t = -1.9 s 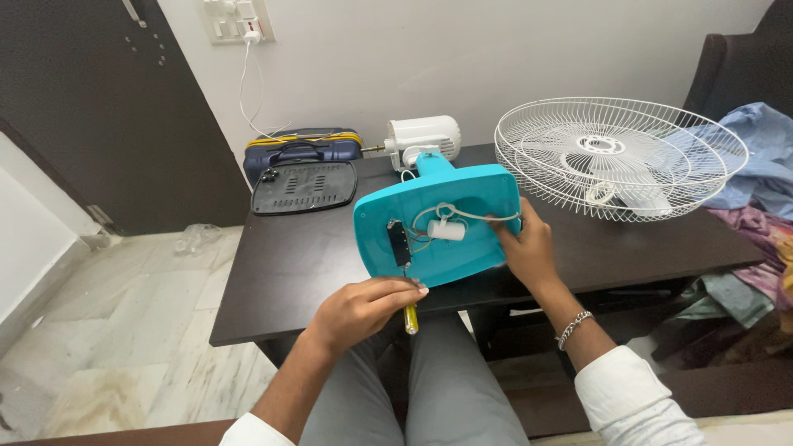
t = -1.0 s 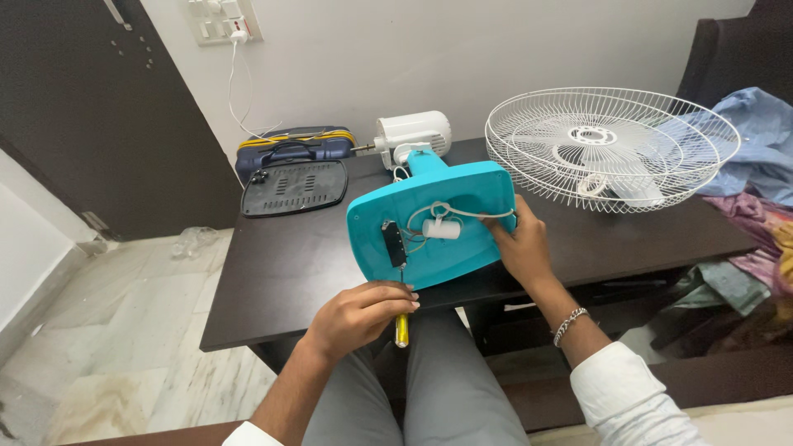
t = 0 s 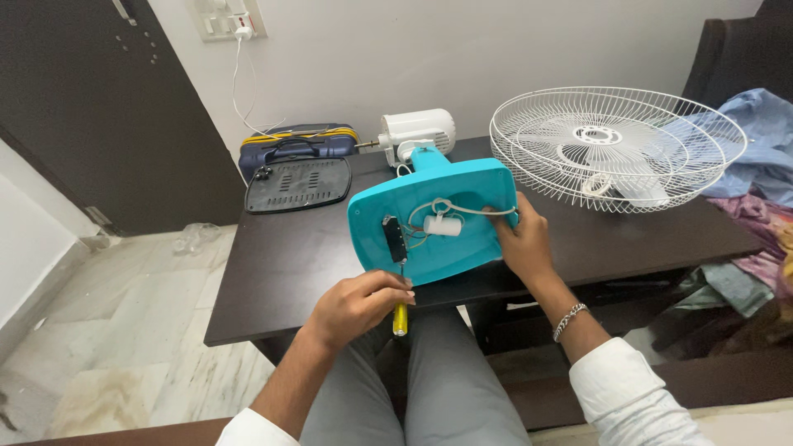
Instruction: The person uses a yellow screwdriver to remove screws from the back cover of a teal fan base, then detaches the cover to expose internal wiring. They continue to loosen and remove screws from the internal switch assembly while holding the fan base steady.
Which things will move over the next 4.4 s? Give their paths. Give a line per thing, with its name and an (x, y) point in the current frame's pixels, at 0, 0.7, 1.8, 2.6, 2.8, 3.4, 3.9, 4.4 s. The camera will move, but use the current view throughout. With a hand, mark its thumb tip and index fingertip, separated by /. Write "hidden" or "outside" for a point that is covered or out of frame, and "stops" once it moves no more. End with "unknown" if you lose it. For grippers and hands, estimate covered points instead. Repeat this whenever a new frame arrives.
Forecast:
yellow screwdriver: (401, 305) (381, 299) (383, 307) (391, 303) (382, 304) (401, 296) (426, 314) (424, 314)
left hand: (404, 301)/(407, 296) (387, 297)/(393, 292) (391, 294)/(400, 286) (408, 283)/(387, 288) (407, 282)/(382, 289) (421, 281)/(394, 291) (419, 291)/(424, 277) (376, 251)/(338, 220)
right hand: (485, 208)/(492, 204) (477, 215)/(486, 206) (472, 220)/(487, 202) (469, 221)/(488, 206) (469, 223)/(487, 204) (489, 250)/(492, 245) (431, 321)/(415, 323) (428, 297)/(418, 321)

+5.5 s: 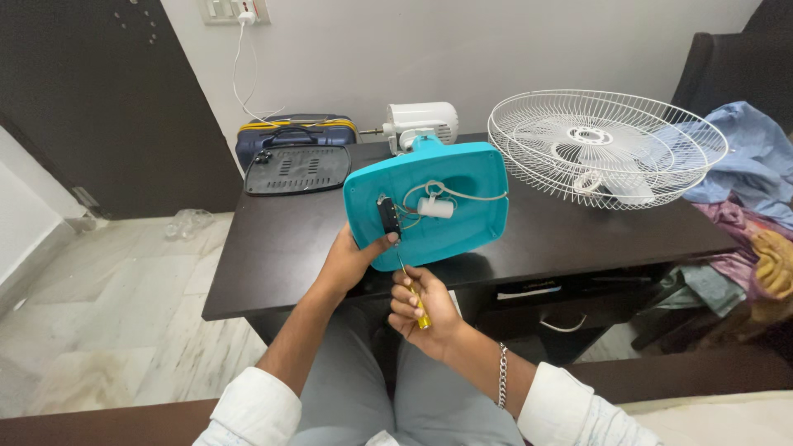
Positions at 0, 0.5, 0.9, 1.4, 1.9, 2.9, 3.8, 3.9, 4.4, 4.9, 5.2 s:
yellow screwdriver: (413, 291) (409, 287) (409, 287) (414, 287) (416, 274) (422, 287) (428, 278) (422, 285) stops
left hand: (395, 237)/(388, 218) (395, 236)/(388, 219) (396, 236)/(388, 220) (397, 242)/(391, 225) (400, 249)/(392, 228) (388, 251)/(387, 223) (384, 252)/(378, 234) (391, 251)/(382, 233) stops
right hand: (406, 265)/(410, 284) (405, 259)/(404, 273) (406, 260)/(406, 274) (409, 260)/(410, 272) (417, 266)/(408, 279) (401, 262)/(394, 264) (425, 250)/(409, 258) (421, 253)/(406, 260) (409, 264)/(395, 273) (405, 263)/(392, 268) (405, 259)/(395, 266)

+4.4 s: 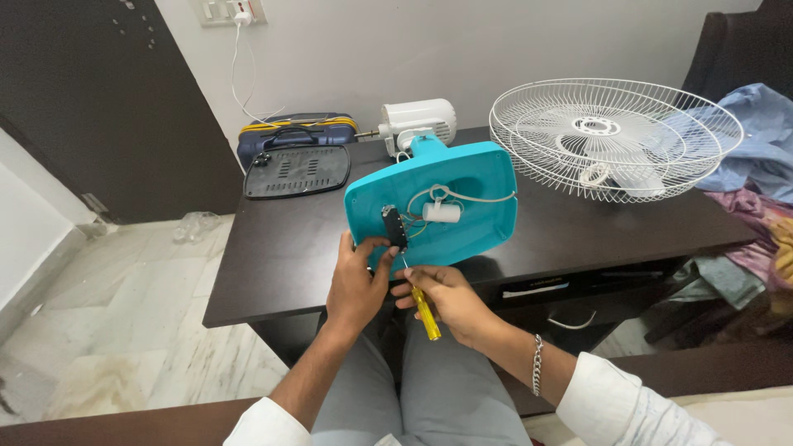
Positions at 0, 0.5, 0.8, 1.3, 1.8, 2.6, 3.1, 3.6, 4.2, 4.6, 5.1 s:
yellow screwdriver: (419, 297) (421, 296) (420, 294) (412, 286) (401, 283) (400, 284) (401, 287) (398, 292) (399, 293) (397, 295) (392, 293)
left hand: (394, 248)/(387, 241) (393, 250)/(383, 245) (391, 253)/(382, 241) (416, 325)/(429, 316) (403, 322)/(423, 311) (401, 316)/(409, 309) (401, 319)/(413, 315) (410, 315)/(405, 313) (402, 319)/(409, 305) (401, 325)/(425, 306) (390, 316)/(409, 304)
right hand: (412, 269)/(398, 278) (408, 268)/(395, 274) (408, 264)/(398, 272) (404, 263)/(397, 275) (406, 270)/(406, 259) (408, 280)/(410, 273) stops

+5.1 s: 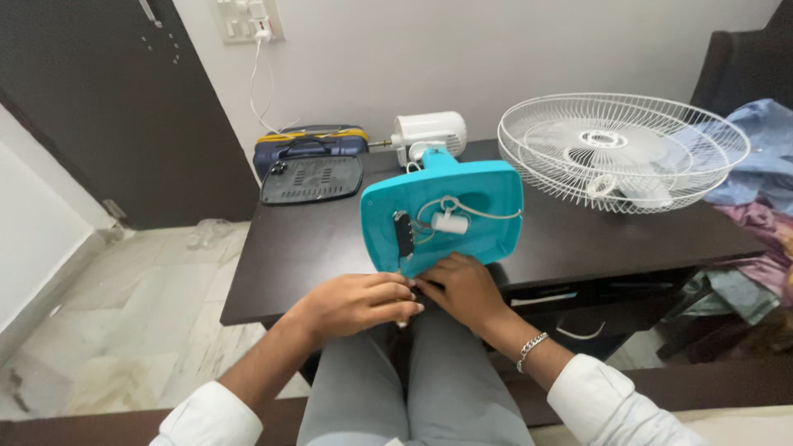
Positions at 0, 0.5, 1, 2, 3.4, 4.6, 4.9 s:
left hand: (399, 313)/(418, 302) (410, 323)/(436, 310) (409, 319)/(438, 305) (406, 316)/(435, 305) (403, 309)/(425, 301) (403, 303)/(416, 297) (405, 303)/(408, 300)

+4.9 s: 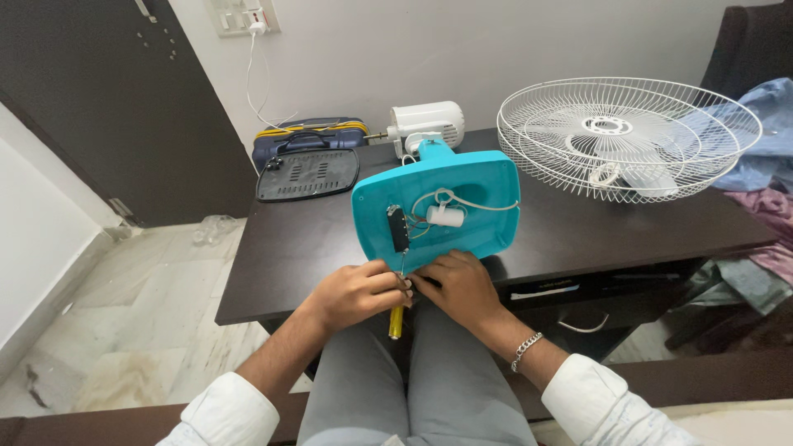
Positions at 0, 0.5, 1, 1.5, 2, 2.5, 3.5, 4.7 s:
yellow screwdriver: (399, 301) (389, 293) (402, 293) (411, 290) (411, 292) (406, 282) stops
left hand: (401, 301)/(403, 297) (403, 286)/(397, 288) (411, 274)/(405, 273) (408, 290)/(416, 276) (401, 290)/(411, 280) (378, 243)/(347, 200) (395, 260)/(369, 206) (396, 262)/(371, 209)
right hand: (414, 280)/(418, 274) (418, 278)/(424, 269) (416, 311)/(427, 281) (404, 316)/(410, 304) (411, 313)/(420, 304) (401, 307)/(403, 296) (406, 308)/(396, 295) (401, 304)/(391, 301)

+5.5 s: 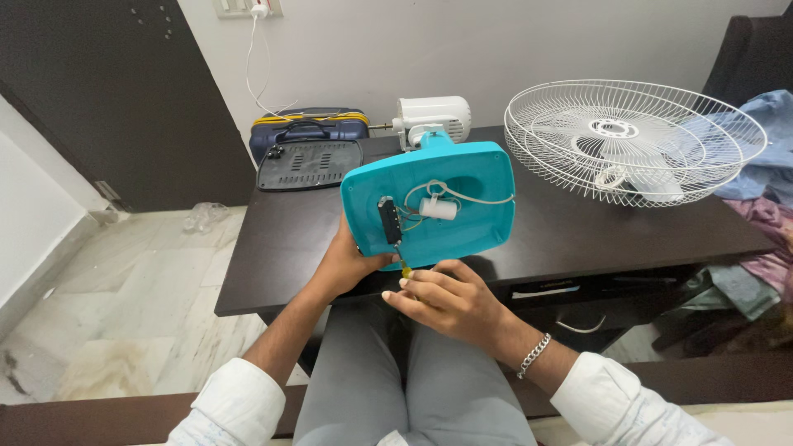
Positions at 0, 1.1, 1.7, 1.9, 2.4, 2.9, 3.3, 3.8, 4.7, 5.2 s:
right hand: (401, 300)/(387, 294) (398, 301)/(402, 291) (387, 308)/(386, 283) (385, 305)/(377, 278) (398, 296)/(378, 292) (398, 305)/(381, 296) (396, 309)/(379, 304) (398, 305)/(385, 301) (398, 303)/(387, 301) (398, 304)/(405, 303)

